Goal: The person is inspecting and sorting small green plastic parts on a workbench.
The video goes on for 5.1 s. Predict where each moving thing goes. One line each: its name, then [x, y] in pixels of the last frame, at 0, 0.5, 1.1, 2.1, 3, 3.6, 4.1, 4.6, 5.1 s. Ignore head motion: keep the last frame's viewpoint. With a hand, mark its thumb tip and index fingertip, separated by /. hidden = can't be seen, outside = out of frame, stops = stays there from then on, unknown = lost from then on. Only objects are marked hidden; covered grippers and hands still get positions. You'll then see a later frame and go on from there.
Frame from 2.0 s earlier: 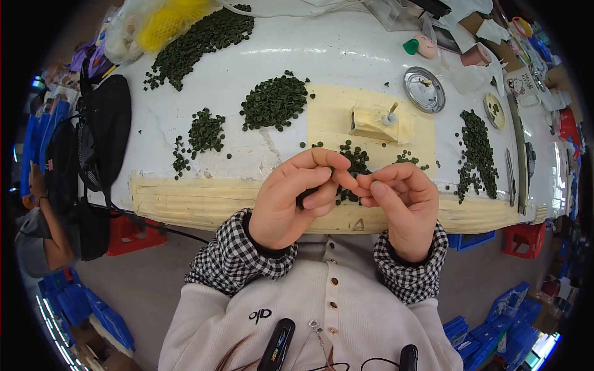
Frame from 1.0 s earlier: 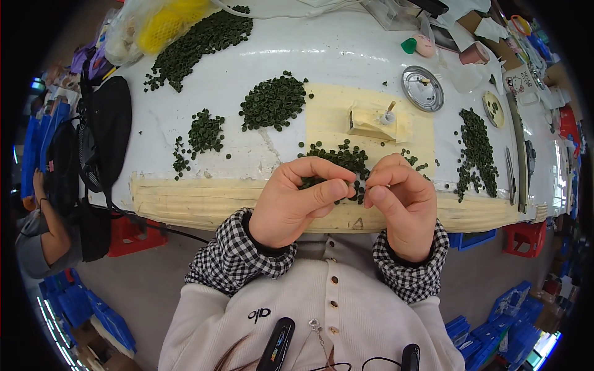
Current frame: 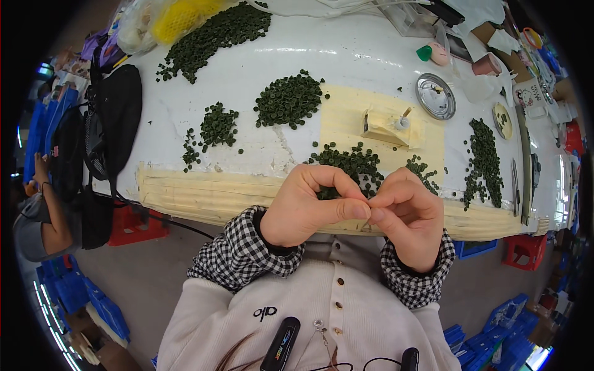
handful of small green plastic parts: hidden hidden [322, 187] [310, 190] [313, 187] [301, 187] [304, 185] hidden hidden
small green plastic part: [368, 203] [376, 206] [365, 190] [356, 188] [358, 184] hidden hidden hidden hidden
left hand: [363, 210]/[360, 206] [368, 207]/[372, 205] [357, 185]/[352, 195] [345, 194]/[347, 193] [347, 189]/[351, 187] [313, 155]/[328, 148] [310, 148]/[335, 154] [318, 157]/[338, 157] [330, 169]/[347, 161]
right hand: [372, 214]/[373, 202] [376, 215]/[380, 200] [369, 201]/[376, 191] [368, 191]/[366, 180] [369, 188]/[364, 176] [437, 171]/[440, 163] [413, 174]/[418, 170] [420, 174]/[426, 170] [415, 167]/[421, 165]

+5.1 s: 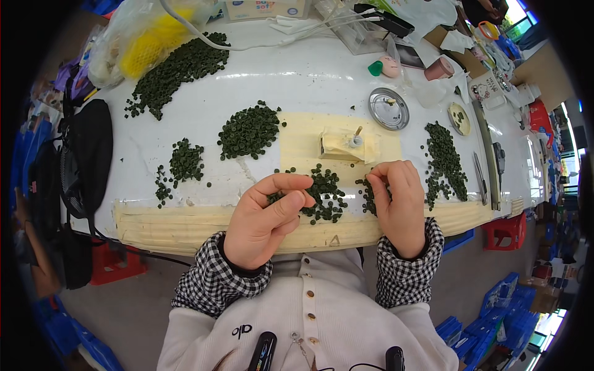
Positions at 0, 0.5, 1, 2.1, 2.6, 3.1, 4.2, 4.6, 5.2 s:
small green plastic part: hidden [342, 191] [323, 200] [318, 202] [323, 217] [323, 204] stops
left hand: [292, 193]/[307, 184] [298, 193]/[315, 180] [304, 203]/[314, 194] [306, 202]/[317, 200] [312, 214]/[320, 212] [312, 209]/[320, 204] [316, 217]/[316, 211] [316, 213]/[318, 208] [314, 212]/[317, 205]
right hand: [374, 179]/[379, 176] [353, 199]/[351, 187] [334, 209]/[336, 198] [328, 210]/[327, 197] [327, 224]/[329, 211] [332, 209]/[331, 201] stops

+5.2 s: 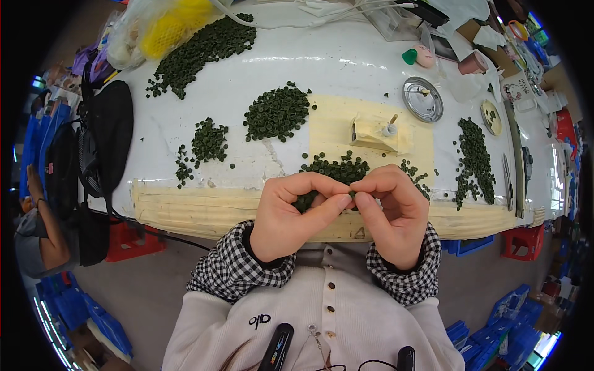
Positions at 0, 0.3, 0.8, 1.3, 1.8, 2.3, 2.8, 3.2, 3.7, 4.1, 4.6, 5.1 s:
handful of small green plastic parts: [303, 201] [305, 201] [305, 200] [306, 201] [303, 202] [300, 205] [284, 198] [284, 185] [295, 192] [293, 203] hidden hidden
small green plastic part: hidden hidden hidden hidden hidden hidden hidden hidden hidden hidden [400, 170] [362, 194]
left hand: [341, 201]/[345, 194] [342, 202]/[344, 193] [343, 198]/[344, 193] [341, 200]/[344, 190] [341, 202]/[344, 192] [338, 197]/[343, 186] [287, 155]/[301, 141] [283, 155]/[300, 157] [297, 169]/[319, 154] [306, 172]/[329, 156] [318, 179]/[334, 173] [329, 207]/[335, 190]
right hand: [361, 198]/[358, 188] [362, 197]/[359, 187] [360, 200]/[359, 188] [358, 201]/[361, 191] [359, 202]/[363, 192] [357, 200]/[364, 193] [408, 182]/[414, 173] [406, 184]/[410, 182] [397, 175]/[401, 172] [394, 178]/[401, 176] [410, 178]/[411, 169] [378, 203]/[380, 191]

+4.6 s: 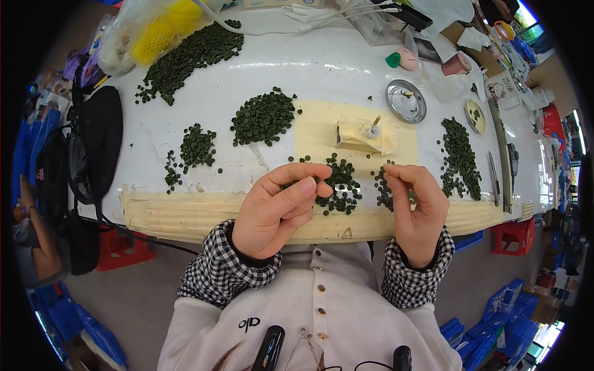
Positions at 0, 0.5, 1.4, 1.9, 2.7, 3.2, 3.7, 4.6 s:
handful of small green plastic parts: hidden hidden hidden hidden [291, 200] [291, 203] [290, 203] [278, 198]
small green plastic part: [385, 171] [349, 194] [335, 196] [328, 194] [335, 195] [337, 197] [337, 196] hidden
left hand: [305, 180]/[320, 175] [316, 207]/[322, 191] [319, 197]/[328, 192] [314, 190]/[327, 188] [324, 198]/[330, 194] [328, 200]/[330, 197] [326, 200]/[329, 195] [282, 169]/[294, 158]
right hand: [395, 178]/[397, 168] [365, 202]/[366, 190] [346, 202]/[352, 191] [339, 203]/[340, 193] [344, 203]/[345, 193] [346, 200]/[345, 189] [342, 202]/[344, 190] [387, 179]/[389, 167]

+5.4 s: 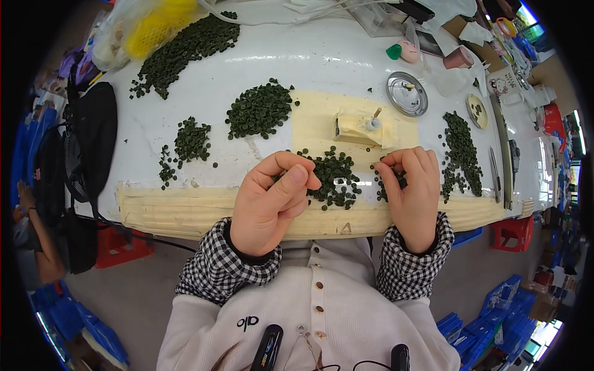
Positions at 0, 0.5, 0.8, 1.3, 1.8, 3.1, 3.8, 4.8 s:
small green plastic part: hidden hidden hidden hidden [381, 167] [333, 182] [334, 172] [320, 176]
left hand: [292, 168]/[312, 162] [294, 167]/[309, 159] [283, 164]/[296, 164] [285, 167]/[304, 166] [296, 172]/[312, 159] [317, 184]/[332, 170] [308, 175]/[318, 166] [310, 179]/[318, 173]
right hand: [383, 167]/[394, 166] [394, 162]/[401, 164] [392, 165]/[394, 158] [392, 168]/[396, 167] [390, 178]/[392, 166] [343, 181]/[345, 176] [346, 179]/[342, 164] [333, 193]/[330, 176]

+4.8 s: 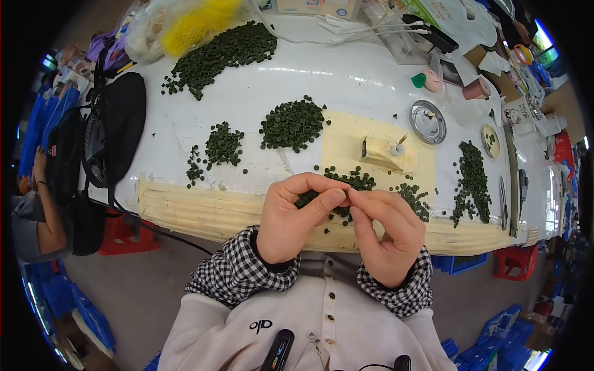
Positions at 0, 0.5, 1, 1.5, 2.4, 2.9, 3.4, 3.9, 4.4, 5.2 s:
handful of small green plastic parts: hidden hidden hidden [313, 211] [313, 211] [314, 214] [304, 196] [308, 198] hidden hidden
small green plastic part: [346, 193] [347, 199] [358, 221] [357, 210] [359, 206] [360, 210] hidden hidden hidden hidden
left hand: [337, 195]/[344, 190] [338, 196]/[345, 194] [348, 215]/[355, 213] [346, 211]/[352, 211] [347, 211]/[354, 206] [347, 215]/[350, 211] [333, 188]/[336, 189] [337, 189]/[344, 192] [343, 218]/[344, 217] [333, 198]/[341, 189]
right hand: [356, 209]/[356, 194] [355, 217]/[354, 199] [359, 226]/[367, 216] [362, 219]/[368, 208] [367, 213]/[370, 204] [367, 217]/[366, 208] [365, 213]/[369, 206] [350, 224]/[357, 219] [375, 217]/[378, 207] [401, 196]/[405, 198]

